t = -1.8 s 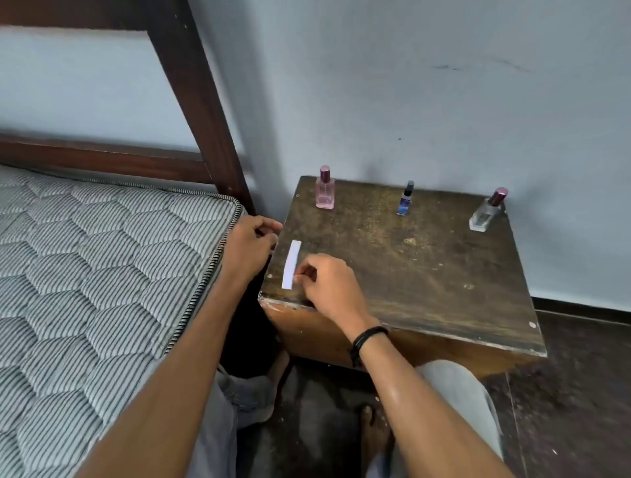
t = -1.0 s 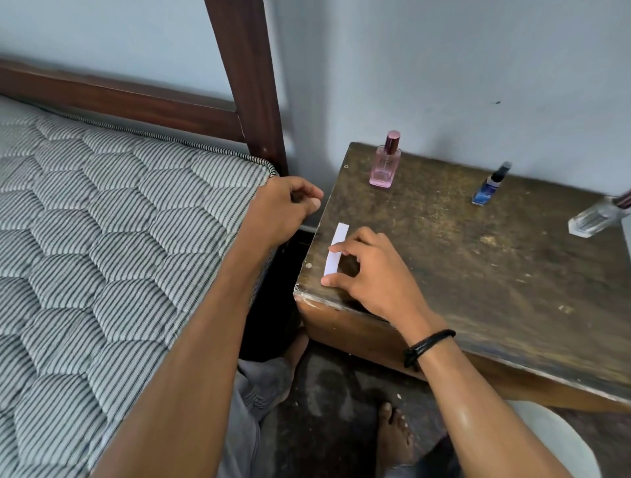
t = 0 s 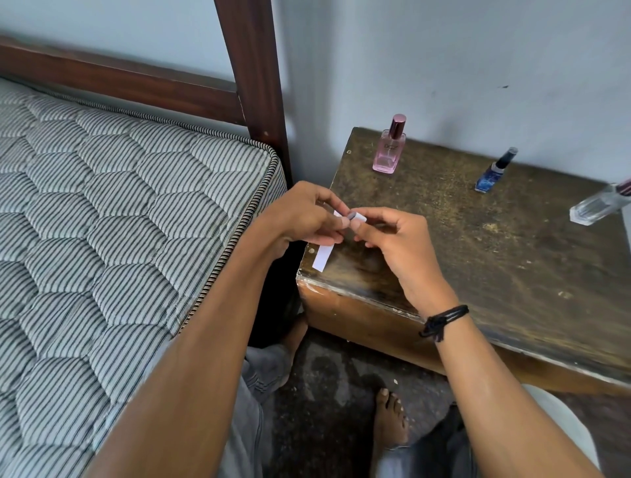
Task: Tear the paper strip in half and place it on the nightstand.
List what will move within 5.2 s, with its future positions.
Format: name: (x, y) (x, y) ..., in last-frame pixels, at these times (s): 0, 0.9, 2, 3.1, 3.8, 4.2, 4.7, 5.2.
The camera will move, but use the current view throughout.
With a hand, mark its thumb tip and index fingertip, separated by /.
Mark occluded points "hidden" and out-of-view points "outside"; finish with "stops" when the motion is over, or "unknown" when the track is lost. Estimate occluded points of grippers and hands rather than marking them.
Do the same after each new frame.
white paper strip: (353, 218) (351, 225) (370, 204) (417, 192) (415, 222) (413, 239) (421, 255) (420, 255)
white paper strip: (323, 255) (342, 253) (342, 238) (320, 235) (336, 248) (365, 255) stops
left hand: (346, 224)/(345, 219) (346, 225)/(347, 209) (344, 217)/(347, 203) (325, 211)/(336, 200) (340, 220)/(343, 211) (365, 216)/(367, 201) (396, 240)/(408, 226) (397, 237)/(409, 222)
right hand: (353, 224)/(352, 213) (359, 228)/(360, 208) (389, 201)/(386, 197) (442, 205)/(443, 196) (440, 212)/(439, 202) (437, 254)/(427, 248) (454, 269)/(435, 268) (466, 269)/(445, 269)

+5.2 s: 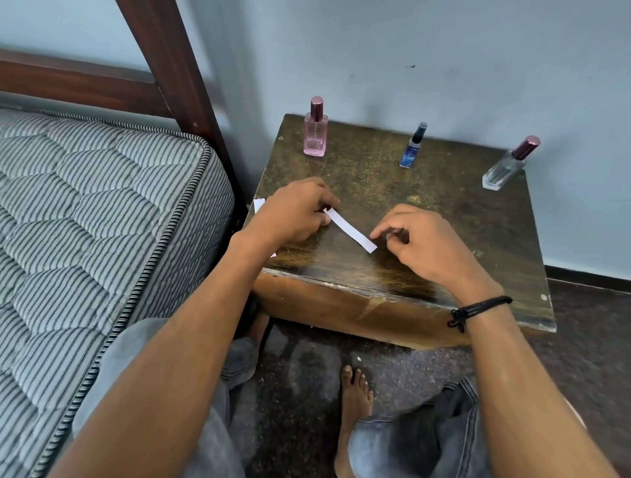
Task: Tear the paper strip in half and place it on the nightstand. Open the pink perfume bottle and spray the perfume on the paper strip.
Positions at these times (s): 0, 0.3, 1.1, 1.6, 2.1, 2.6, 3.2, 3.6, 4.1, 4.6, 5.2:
pink perfume bottle: (315, 135) (315, 135) (315, 135) (320, 141) (320, 138) (320, 139) (320, 139) (320, 139) (323, 145) (349, 157) (376, 195)
metallic pink perfume cap: (317, 108) (317, 108) (317, 108) (315, 108) (314, 102) (290, 124) (294, 157) hidden hidden hidden hidden
left hand: (328, 216)/(338, 201) (307, 178)/(310, 167) (331, 112)/(320, 91) (320, 114)/(318, 101) (321, 107)/(318, 95) (301, 131)/(294, 121) (302, 168)/(299, 151) (327, 135)/(309, 104) (331, 132)/(321, 118) (356, 149)/(351, 131) (365, 167)/(364, 139)
right hand: (390, 239)/(370, 241) (387, 236)/(369, 237) (382, 232)/(364, 231) (376, 229)/(360, 228) (371, 226)/(359, 226) (369, 227)/(357, 226) (369, 230)/(356, 228) (368, 231)/(355, 228) (367, 232)/(356, 228) (373, 208)/(367, 189) (362, 189)/(389, 144)

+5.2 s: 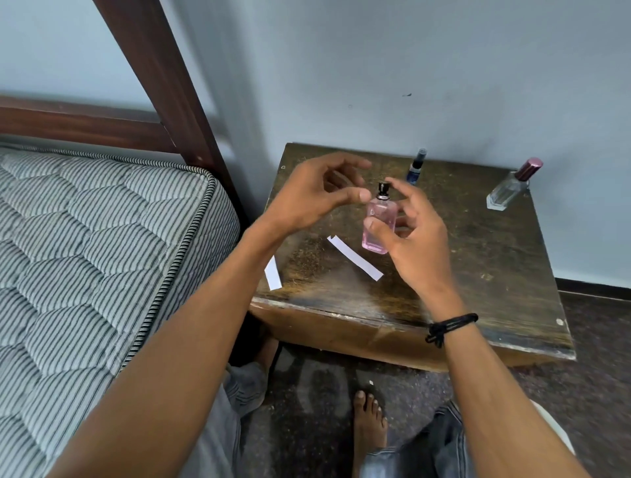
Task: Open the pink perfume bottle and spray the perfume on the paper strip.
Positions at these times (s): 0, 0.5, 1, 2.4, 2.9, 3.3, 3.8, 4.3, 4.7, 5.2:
white paper strip: (355, 258) (355, 258) (355, 258) (359, 264) (359, 266) (344, 252) (340, 244) (342, 248) (335, 243) (332, 240)
pink perfume bottle: (380, 225) (385, 221) (380, 225) (387, 234) (392, 233) (378, 235) (370, 233) (369, 242) (359, 252) (357, 253)
metallic pink perfume cap: hidden (299, 193) (294, 210) (296, 211) (296, 211) hidden hidden hidden hidden hidden
left hand: (368, 197)/(365, 170) (306, 201)/(309, 192) (300, 224)/(307, 209) (340, 245)/(331, 238) (337, 240)/(337, 242) (327, 222)/(333, 221) (318, 218)/(323, 218) (321, 228)/(325, 223) (317, 231)/(322, 224) (317, 226)/(319, 219)
right hand: (365, 220)/(390, 175) (374, 210)/(397, 180) (374, 216)/(388, 188) (377, 219)/(383, 193) (377, 217)/(384, 188) (364, 225)/(368, 182) (356, 233)/(352, 198) (352, 246)/(345, 211) (342, 256)/(335, 228) (343, 260)/(335, 233)

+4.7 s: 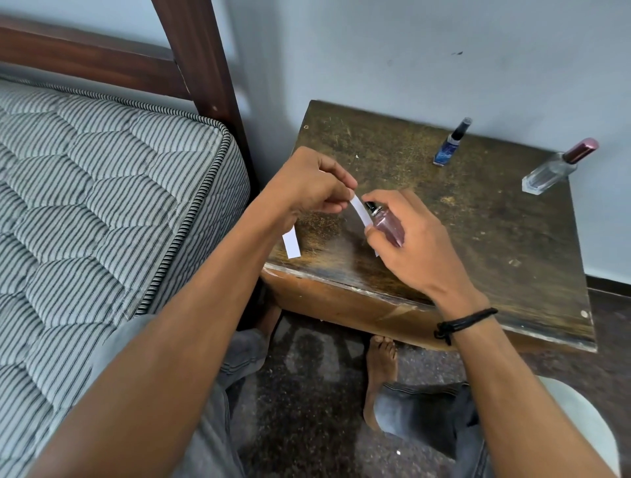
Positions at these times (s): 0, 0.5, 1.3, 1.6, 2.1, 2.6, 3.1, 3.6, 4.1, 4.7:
white paper strip: (363, 214) (361, 211) (350, 208) stops
pink perfume bottle: (387, 226) (385, 227) (391, 226) (381, 230) (376, 230) (374, 233) (371, 234) (372, 233) (376, 229) (386, 221)
left hand: (344, 199)/(349, 192) (345, 194)/(347, 186) (331, 187)/(331, 177) (327, 178)/(331, 169) (335, 183)/(340, 171) (332, 186)/(336, 174) (330, 189)/(331, 177) (334, 193)/(337, 181) (334, 192)/(336, 180) (328, 187)/(332, 172)
right hand: (370, 228)/(365, 197) (369, 232)/(364, 203) (375, 229)/(370, 197) (361, 230)/(360, 203) (359, 228)/(357, 205) (358, 235)/(355, 211) (357, 236)/(353, 215) (357, 234)/(354, 213) (360, 229)/(356, 207) (368, 221)/(367, 195)

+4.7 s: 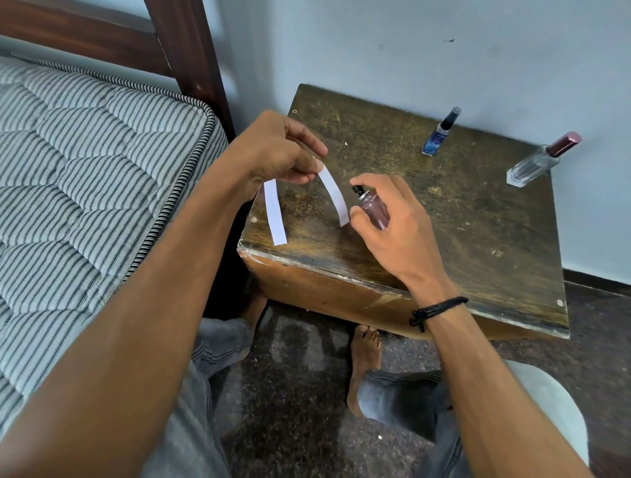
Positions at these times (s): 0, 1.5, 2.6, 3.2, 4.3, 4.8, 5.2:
white paper strip: (335, 195) (333, 198) (354, 221) (362, 226) stops
pink perfume bottle: (374, 209) (376, 212) (393, 201) (392, 198) (394, 195) (396, 197) (397, 199)
metallic pink perfume cap: hidden hidden hidden hidden (402, 146) (408, 171) (410, 172)
left hand: (316, 172)/(321, 158) (317, 169)/(319, 154) (341, 183)/(348, 175) (341, 162)/(345, 160) (395, 152)/(397, 129) (406, 176)/(418, 154) (405, 179)/(415, 157)
right hand: (356, 209)/(355, 182) (352, 213)/(356, 181) (384, 198)/(396, 158) (389, 206)/(399, 160) (376, 211)/(387, 179) stops

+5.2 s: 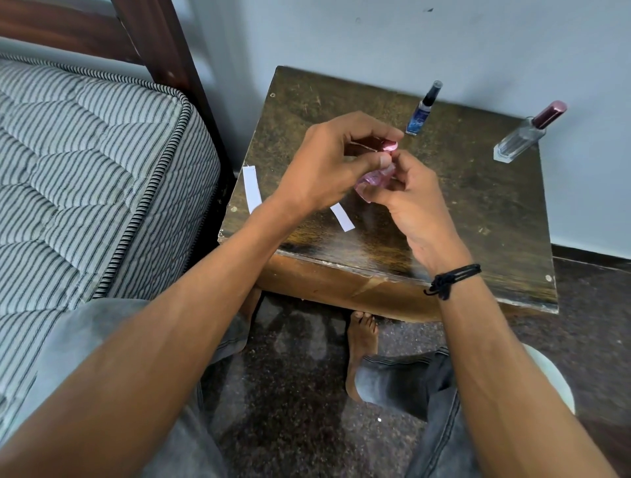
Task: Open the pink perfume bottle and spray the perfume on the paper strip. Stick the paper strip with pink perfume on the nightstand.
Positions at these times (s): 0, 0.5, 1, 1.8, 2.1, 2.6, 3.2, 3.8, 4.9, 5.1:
white paper strip: (340, 214) (340, 214) (340, 214) (340, 214) (340, 214) (340, 214) (340, 214) (333, 201) (317, 191) (304, 187)
pink perfume bottle: (376, 178) (375, 179) (385, 173) (391, 171) (392, 178) (391, 178) (396, 170) stops
metallic pink perfume cap: (388, 150) (389, 149) (398, 148) (409, 142) stops
left hand: (384, 158)/(393, 134) (384, 159)/(394, 134) (361, 157)/(374, 111) (363, 157)/(370, 134) (386, 171)/(394, 140) (389, 167)/(395, 146) (317, 155)/(320, 136) (316, 176)/(321, 166) (305, 159)/(317, 151) (299, 157)/(311, 149)
right hand: (359, 190)/(367, 162) (358, 184)/(373, 161) (370, 185)/(380, 160) (393, 149)/(405, 134) (396, 152)/(408, 137) (389, 148)/(408, 141) (393, 156)/(392, 158) (346, 186)/(343, 188) (341, 192)/(338, 187) (337, 198)/(337, 185)

